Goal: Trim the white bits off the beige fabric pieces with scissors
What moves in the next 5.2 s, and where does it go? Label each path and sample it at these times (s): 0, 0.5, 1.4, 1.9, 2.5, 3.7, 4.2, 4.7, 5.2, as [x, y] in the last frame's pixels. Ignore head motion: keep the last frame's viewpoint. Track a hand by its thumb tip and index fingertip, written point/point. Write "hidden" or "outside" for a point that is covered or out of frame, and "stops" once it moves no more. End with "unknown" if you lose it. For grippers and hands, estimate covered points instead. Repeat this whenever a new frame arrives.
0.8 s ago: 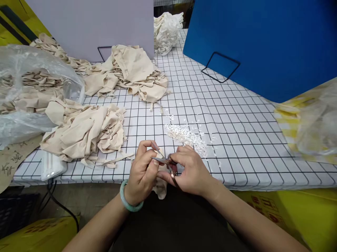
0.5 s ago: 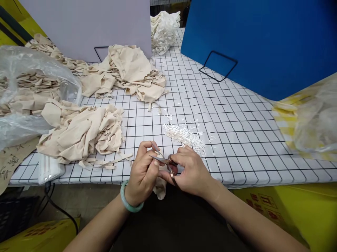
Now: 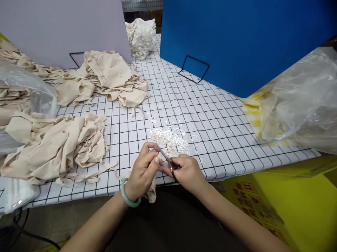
metal scissors: [168, 161] [148, 185] [105, 134] [146, 156] [162, 162] [148, 122] [138, 128] [140, 138] [123, 141]
beige fabric piece: [151, 186] [133, 178] [92, 150] [115, 163] [121, 166] [131, 156] [126, 164] [120, 168] [108, 181]
left hand: [158, 157]/[163, 167] [122, 178]/[121, 164] [77, 144]/[85, 141] [93, 155]/[98, 146] [87, 156]/[92, 156] [123, 181]/[110, 179] [119, 148]/[128, 141] [108, 154]/[114, 164] [89, 164]/[99, 176]
right hand: [159, 165]/[175, 172] [149, 187]/[147, 175] [104, 144]/[110, 140] [137, 174]/[145, 165] [155, 177]/[160, 172] [136, 130]/[143, 126] [124, 146]/[132, 136] [127, 152]/[129, 144] [110, 160]/[114, 152]

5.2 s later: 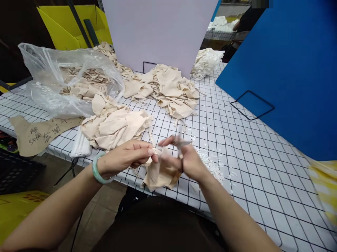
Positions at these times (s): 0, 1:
metal scissors: [180, 143] [188, 128]
beige fabric piece: [161, 170] [172, 154]
left hand: [155, 149]/[155, 162] [164, 165]/[164, 183]
right hand: [165, 154]/[167, 149] [175, 144]/[172, 145]

